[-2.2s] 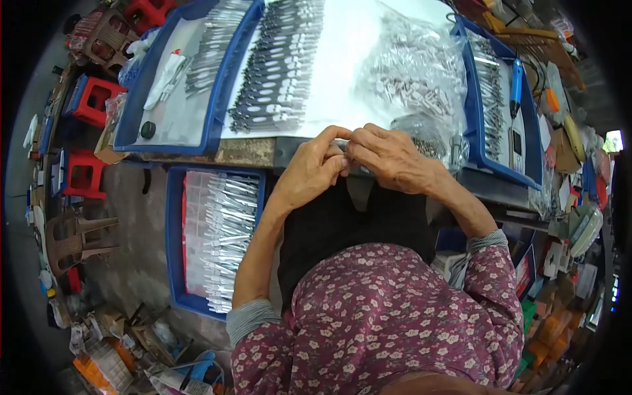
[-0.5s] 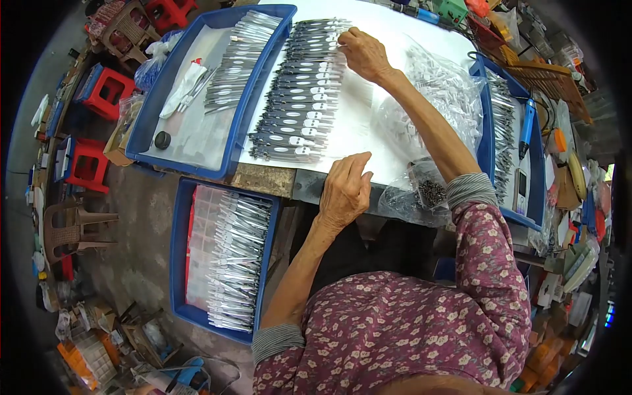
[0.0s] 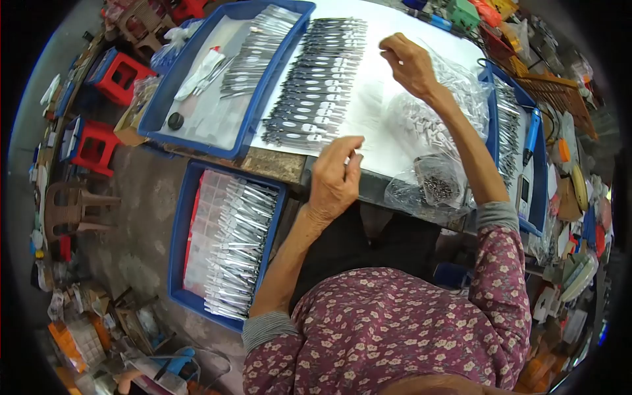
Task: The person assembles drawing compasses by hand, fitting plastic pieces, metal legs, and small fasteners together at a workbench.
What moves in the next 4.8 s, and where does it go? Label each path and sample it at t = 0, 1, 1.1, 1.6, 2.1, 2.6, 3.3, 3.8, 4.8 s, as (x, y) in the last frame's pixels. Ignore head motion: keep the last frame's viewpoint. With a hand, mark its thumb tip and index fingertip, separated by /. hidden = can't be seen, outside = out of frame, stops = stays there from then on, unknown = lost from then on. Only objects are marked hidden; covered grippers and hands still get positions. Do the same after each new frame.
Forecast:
silver metal compass leg: hidden hidden hidden hidden hidden (292, 102) (400, 216) (393, 211) (397, 219)
metal compass leg with lead clamp: hidden hidden hidden hidden hidden (486, 143) (444, 187) (408, 215) (403, 221)
left hand: (355, 154)/(359, 139) (225, 98)/(228, 94) (227, 96)/(230, 94) (219, 104)/(223, 99) (207, 94)/(209, 86) (254, 99)/(258, 90) (411, 177)/(413, 178) (402, 186)/(401, 187) (403, 192)/(400, 191)
right hand: (384, 52)/(384, 49) (440, 133)/(439, 127) (444, 139)/(444, 133) (497, 149)/(498, 142) (492, 163)/(493, 155) (491, 155)/(489, 149) (444, 188)/(437, 183) (408, 201)/(406, 181) (404, 204)/(401, 182)

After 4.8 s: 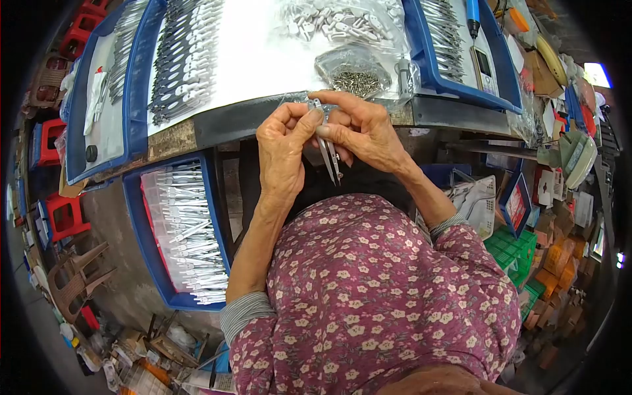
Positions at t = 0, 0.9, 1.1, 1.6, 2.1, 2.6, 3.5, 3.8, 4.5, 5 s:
silver metal compass leg: (324, 150) (320, 151) (325, 137) (349, 107) (347, 104) (349, 81) hidden hidden (336, 110) (333, 109)
metal compass leg with lead clamp: (333, 150) (325, 153) (329, 139) (353, 108) (352, 105) (354, 81) hidden hidden (340, 112) (336, 111)
left hand: (317, 111)/(316, 112) (324, 113)/(325, 118) (333, 102)/(332, 108) (355, 85)/(354, 92) (351, 84)/(351, 88) (351, 91)/(348, 89) (330, 112)/(331, 105) (335, 121)/(336, 116) (330, 116)/(333, 106) (328, 116)/(328, 107)
right hand: (323, 128)/(313, 99) (336, 109)/(323, 104) (344, 95)/(330, 92) (373, 63)/(353, 60) (370, 64)/(350, 60) (360, 75)/(348, 71) (338, 26)/(351, 28) (338, 26)/(349, 24) (365, 99)/(357, 90) (360, 103)/(352, 95)

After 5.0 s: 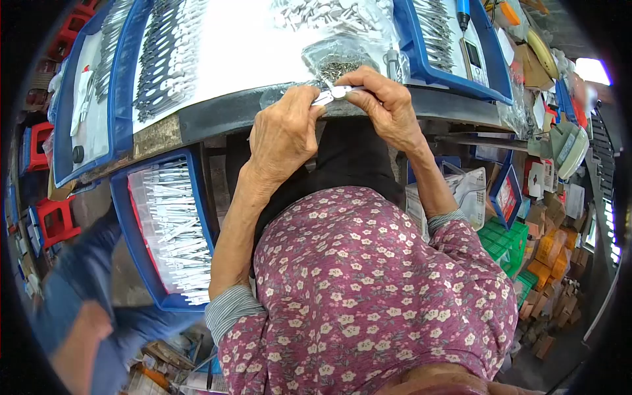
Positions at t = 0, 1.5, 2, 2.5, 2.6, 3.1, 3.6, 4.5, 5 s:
silver metal compass leg: (321, 100) (321, 130) (321, 127) (316, 137) (316, 141) (310, 153) (318, 162) hidden hidden
metal compass leg with lead clamp: (324, 102) (324, 132) (324, 130) hidden hidden hidden hidden hidden hidden
white plastic compass head: (341, 92) (338, 124) (339, 123) (329, 133) (328, 136) (323, 150) (328, 159) stops
left hand: (316, 107)/(315, 97) (321, 135)/(320, 123) (321, 133)/(320, 118) (316, 144)/(321, 127) (317, 146)/(320, 130) (312, 154)/(311, 147) (319, 164)/(319, 158) stops
right hand: (348, 93)/(341, 86) (344, 135)/(340, 117) (344, 133)/(339, 115) (342, 143)/(336, 126) (339, 147)/(334, 129) (328, 157)/(329, 146) (330, 167)/(335, 156) (336, 164)/(336, 155) (336, 164)/(336, 156)

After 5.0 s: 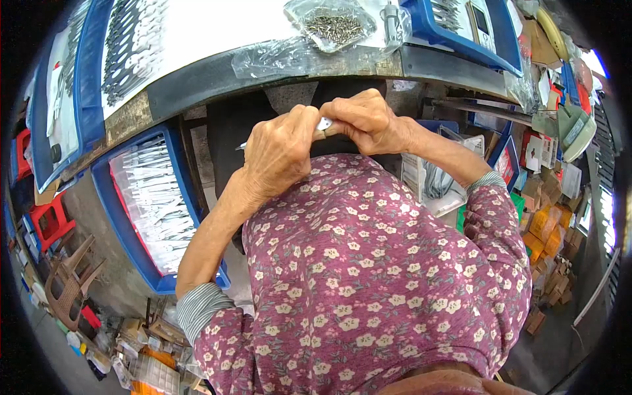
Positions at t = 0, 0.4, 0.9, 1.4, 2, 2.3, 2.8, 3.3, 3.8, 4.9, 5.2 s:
silver metal compass leg: hidden hidden (317, 92) (291, 84) hidden hidden hidden hidden hidden hidden hidden
white plastic compass head: (324, 123) (322, 119) (330, 86) (313, 71) (314, 60) (313, 40) (308, 36) (308, 36) (313, 39) (306, 41) (314, 46)
small metal screw: hidden hidden hidden hidden hidden (335, 26) (322, 29) (317, 38) hidden hidden hidden
left hand: (311, 128)/(311, 124) (312, 122)/(312, 118) (318, 91)/(316, 84) (305, 82)/(299, 77) (316, 72)/(307, 66) (313, 53)/(306, 48) (307, 48)/(301, 43) (309, 49)/(302, 44) (310, 51)/(306, 47) (308, 51)/(302, 47) (316, 57)/(308, 52)
right hand: (327, 130)/(327, 121) (328, 126)/(325, 115) (341, 95)/(332, 79) (338, 29)/(337, 20) (343, 25)/(346, 23) (341, 26)/(343, 25) (331, 28)/(326, 27) (321, 41)/(324, 42) (326, 42)/(328, 44) (337, 25)/(341, 25) (333, 38)/(333, 38)

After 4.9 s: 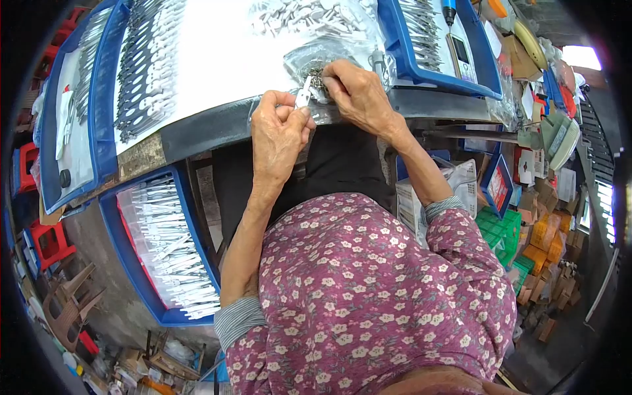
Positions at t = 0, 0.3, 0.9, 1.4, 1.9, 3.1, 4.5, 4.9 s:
silver metal compass leg: hidden hidden hidden hidden hidden (308, 128) (153, 6) (149, 1)
metal compass leg with lead clamp: hidden hidden hidden hidden hidden (310, 130) (156, 6) (152, 1)
white plastic compass head: (303, 96) (310, 100) (312, 103) (313, 105) (313, 100) (317, 104) outside outside
left hand: (306, 106)/(300, 102) (312, 110)/(306, 106) (315, 110)/(309, 108) (316, 113)/(310, 109) (315, 113)/(309, 109) (317, 102)/(313, 111) (218, 101)/(208, 80) (242, 97)/(230, 73)
right hand: (330, 79)/(333, 78) (326, 93)/(326, 92) (327, 99)/(326, 96) (326, 101)/(325, 98) (323, 92)/(326, 98) (325, 88)/(318, 96) outside outside

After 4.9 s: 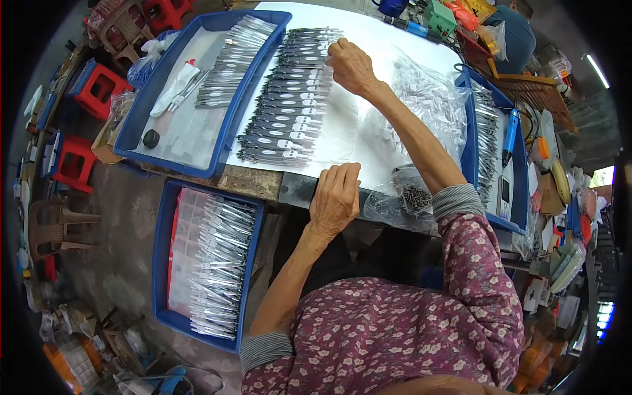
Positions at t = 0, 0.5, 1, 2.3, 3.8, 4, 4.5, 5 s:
silver metal compass leg: hidden hidden hidden hidden hidden hidden (211, 92) (195, 82)
left hand: (356, 184)/(358, 166) (355, 184)/(357, 166) (352, 184)/(356, 168) (205, 112)/(213, 96) (212, 104)/(211, 107) (211, 107)/(212, 107) (210, 115)/(210, 108) (192, 89)/(189, 80)
right hand: (330, 61)/(334, 56) (327, 65)/(329, 58) (354, 76)/(355, 71) (450, 194)/(450, 192) (485, 194)/(485, 191) (483, 187)/(482, 182) (472, 183)/(474, 172) (472, 182)/(473, 172)

